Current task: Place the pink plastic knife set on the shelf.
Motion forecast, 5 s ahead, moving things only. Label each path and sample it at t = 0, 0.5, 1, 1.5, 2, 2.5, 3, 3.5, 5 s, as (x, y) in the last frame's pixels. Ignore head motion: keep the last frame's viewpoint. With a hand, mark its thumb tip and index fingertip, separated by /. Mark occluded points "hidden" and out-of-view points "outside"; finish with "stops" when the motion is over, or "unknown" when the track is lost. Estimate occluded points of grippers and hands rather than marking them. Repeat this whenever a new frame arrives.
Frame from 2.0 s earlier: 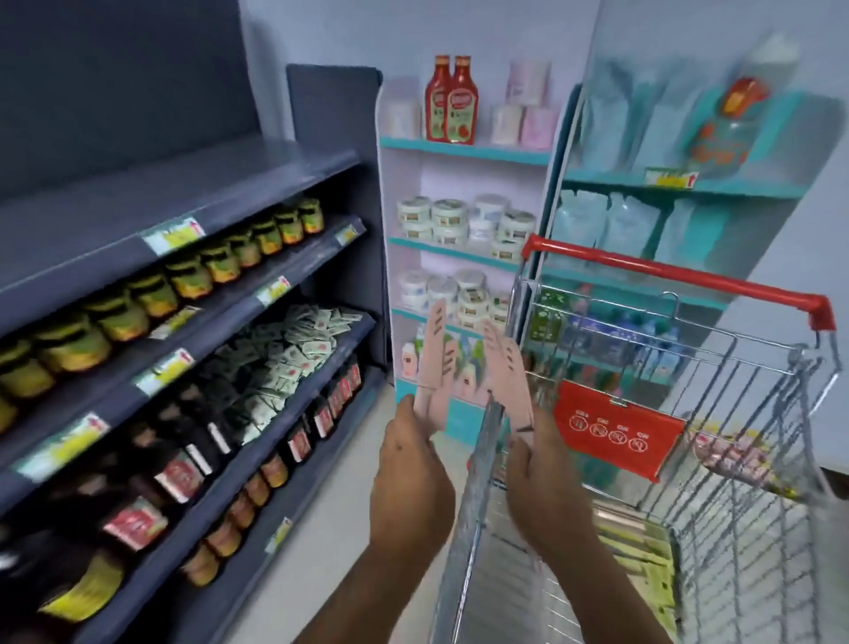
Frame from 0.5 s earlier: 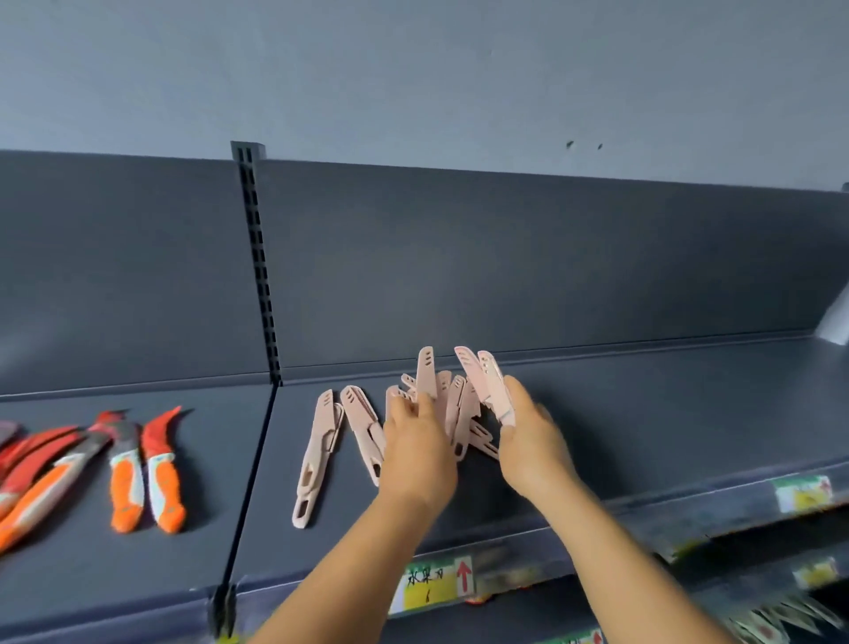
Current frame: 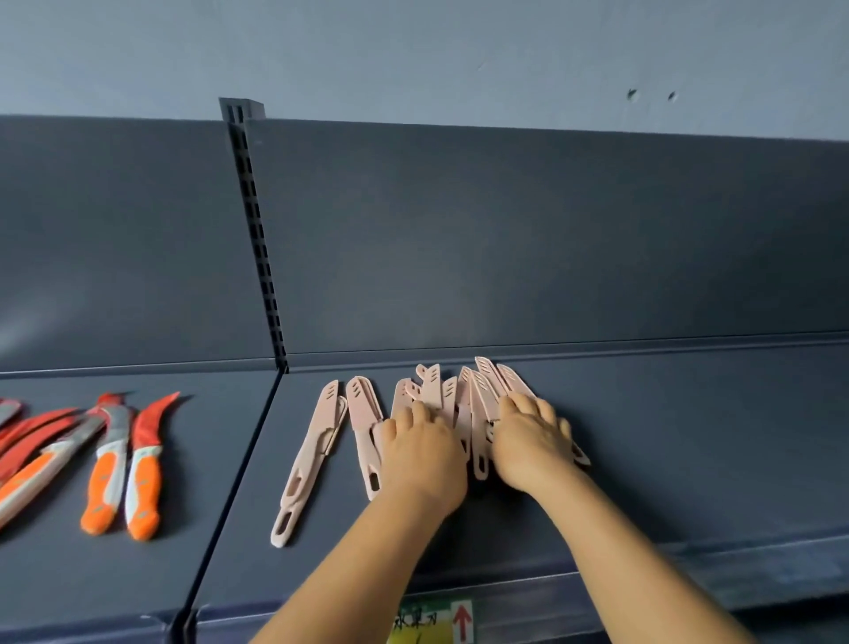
pink plastic knife bunch: (504, 386) (510, 392) (536, 416) stops
left hand: (447, 450)/(439, 411) (452, 447)/(446, 396) outside unknown
right hand: (507, 427)/(503, 391) (500, 421)/(507, 381) outside unknown

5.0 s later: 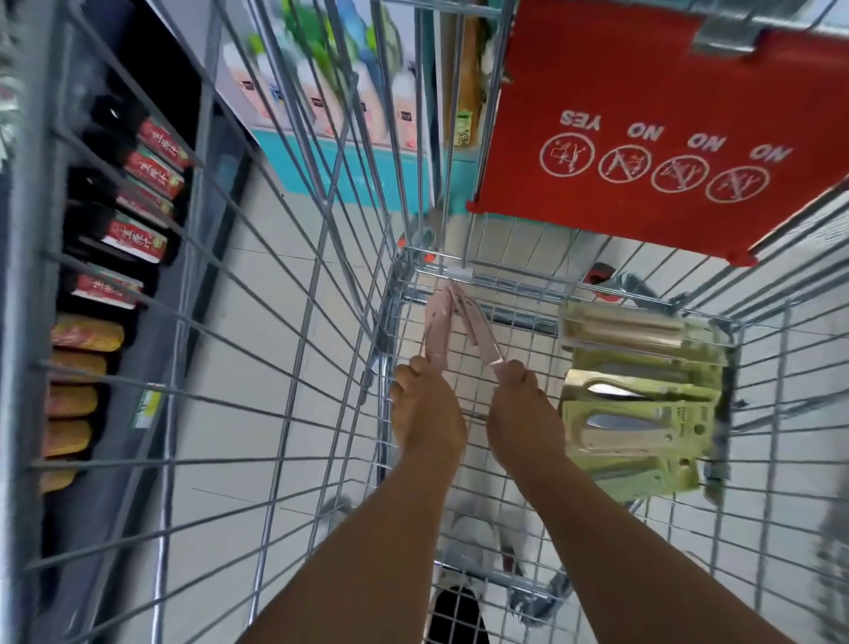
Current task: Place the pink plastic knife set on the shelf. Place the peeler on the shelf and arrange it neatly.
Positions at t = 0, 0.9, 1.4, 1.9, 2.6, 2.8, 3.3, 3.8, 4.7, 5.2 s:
pink plastic knife bunch: (436, 332) (304, 562) hidden hidden hidden hidden hidden hidden hidden hidden
pink plastic knife bunch: (479, 332) (550, 559) hidden hidden hidden hidden hidden hidden hidden hidden
left hand: (437, 395)/(413, 362) outside unknown
right hand: (508, 383)/(508, 369) outside unknown

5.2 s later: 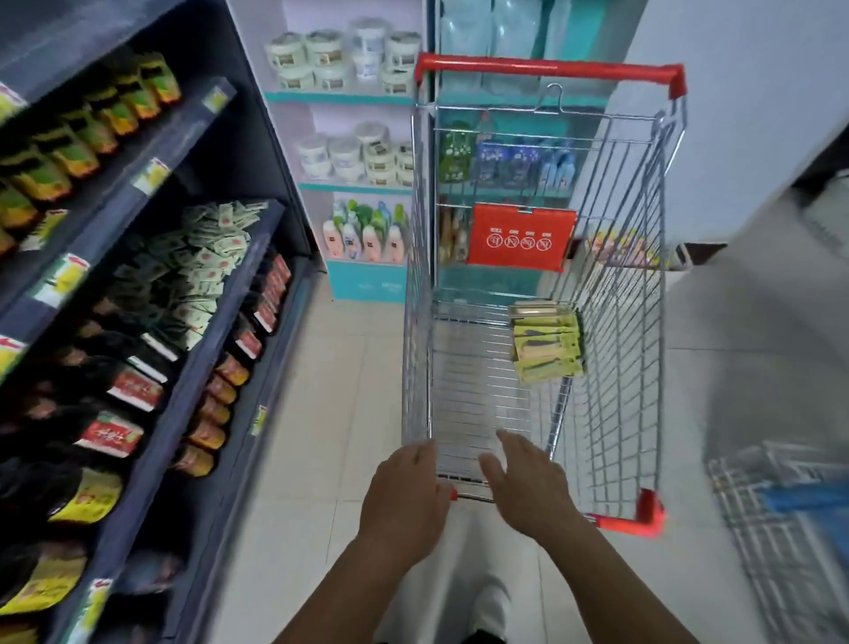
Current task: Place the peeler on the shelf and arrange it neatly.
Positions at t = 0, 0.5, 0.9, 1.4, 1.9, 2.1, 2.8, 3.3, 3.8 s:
bunch of yellow carded peelers: (543, 313) (543, 313) (543, 313) (543, 313) (543, 313) (541, 315) (525, 343) (522, 351) (520, 350)
bunch of yellow carded peelers: hidden (545, 346) (545, 346) (545, 346) (552, 343) (547, 353) (547, 384) (559, 377) (533, 376)
left hand: (451, 472)/(441, 433) (509, 380)/(496, 349) (508, 313)/(510, 285) (514, 316)/(518, 290) (521, 317)/(534, 292) (520, 317)/(529, 297) (511, 358)/(505, 330) (512, 356)/(499, 350) (517, 350)/(505, 352)
right hand: (484, 449)/(496, 422) (545, 383)/(559, 373) (537, 334)/(557, 333) (535, 342)/(563, 340) (534, 333)/(549, 324) (524, 346)/(545, 331) (526, 375)/(576, 387) (552, 370)/(546, 377) (522, 368)/(539, 371)

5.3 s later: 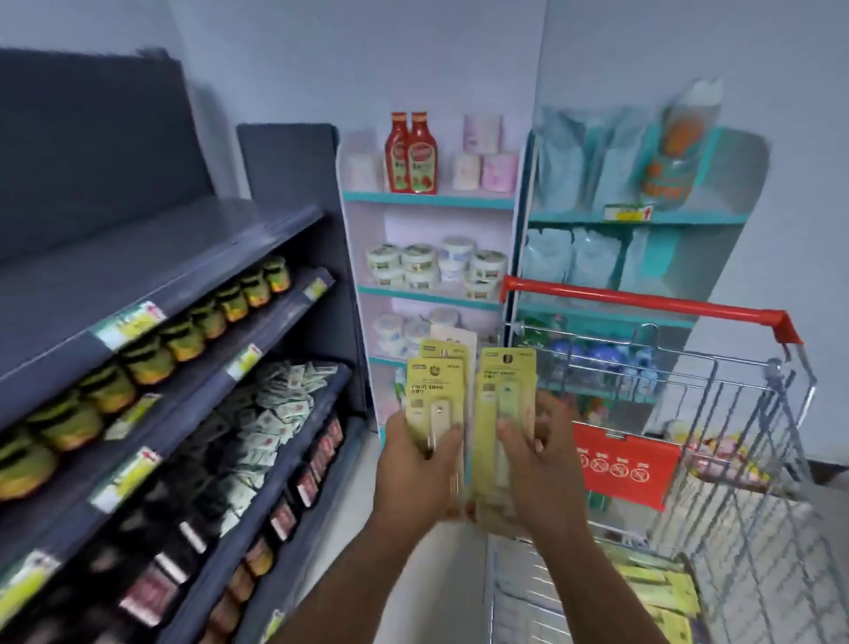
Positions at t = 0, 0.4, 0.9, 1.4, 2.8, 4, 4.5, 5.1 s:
bunch of yellow carded peelers: (438, 405) (146, 330) outside outside outside hidden hidden hidden
bunch of yellow carded peelers: (505, 425) (233, 338) outside (15, 264) (2, 272) hidden hidden hidden
left hand: (459, 426)/(437, 419) (194, 341)/(170, 345) outside outside (181, 329)/(181, 299) (560, 471)/(576, 447) (604, 510)/(628, 497) (634, 576)/(652, 552)
right hand: (502, 420)/(517, 392) (252, 331)/(270, 302) (7, 250)/(20, 228) (9, 257)/(15, 232) (199, 322)/(225, 301) (577, 526)/(611, 540) (626, 555)/(670, 582) (623, 619)/outside

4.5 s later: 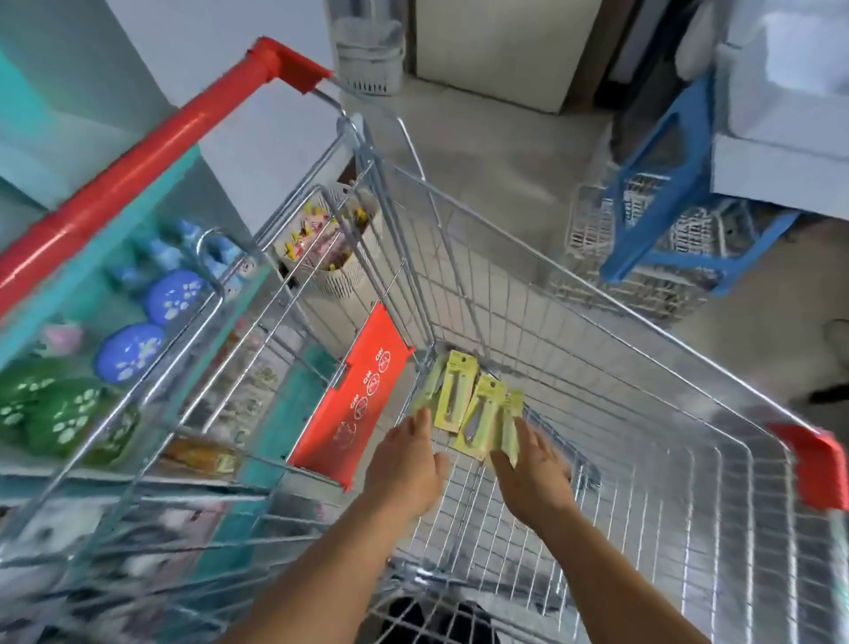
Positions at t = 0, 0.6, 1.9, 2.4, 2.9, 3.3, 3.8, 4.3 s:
bunch of yellow carded peelers: (455, 390) (455, 390) (460, 394) (446, 408) (430, 413) (431, 410) (449, 371) (348, 364)
bunch of yellow carded peelers: (491, 418) (491, 418) (489, 410) (477, 410) (458, 408) (462, 417) (493, 386) (443, 354)
left hand: (441, 445)/(422, 399) (457, 407)/(435, 373) (464, 416)/(442, 392) (450, 434)/(427, 410) (451, 443)/(432, 423) (445, 436)/(433, 427) (464, 411)/(449, 392) (416, 435)/(363, 412)
right hand: (496, 445)/(518, 407) (489, 437)/(520, 413) (480, 418)/(491, 420) (477, 417)/(488, 406) (460, 424)/(462, 407) (456, 432)/(480, 392) (489, 402)/(519, 350) (431, 413)/(477, 285)

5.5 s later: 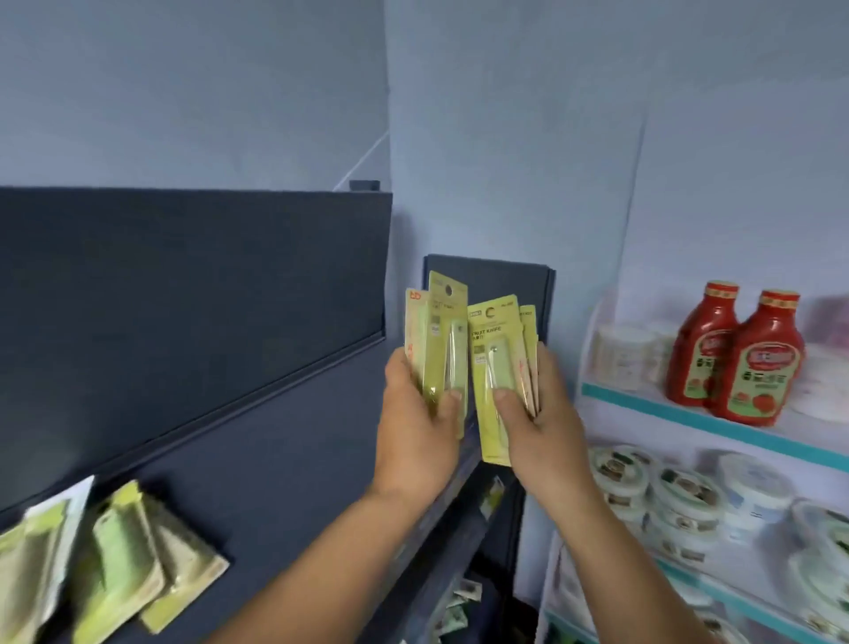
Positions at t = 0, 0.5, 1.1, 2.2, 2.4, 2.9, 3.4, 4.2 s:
bunch of yellow carded peelers: (438, 352) (256, 408) (240, 471) (275, 504) hidden hidden hidden hidden
bunch of yellow carded peelers: (503, 376) (312, 402) (291, 444) (310, 475) hidden hidden hidden hidden
left hand: (452, 390)/(448, 359) (270, 434)/(236, 382) (247, 485)/(221, 456) outside outside unknown
right hand: (503, 389)/(517, 339) (315, 398)/(326, 359) (290, 431)/(278, 408) outside outside unknown

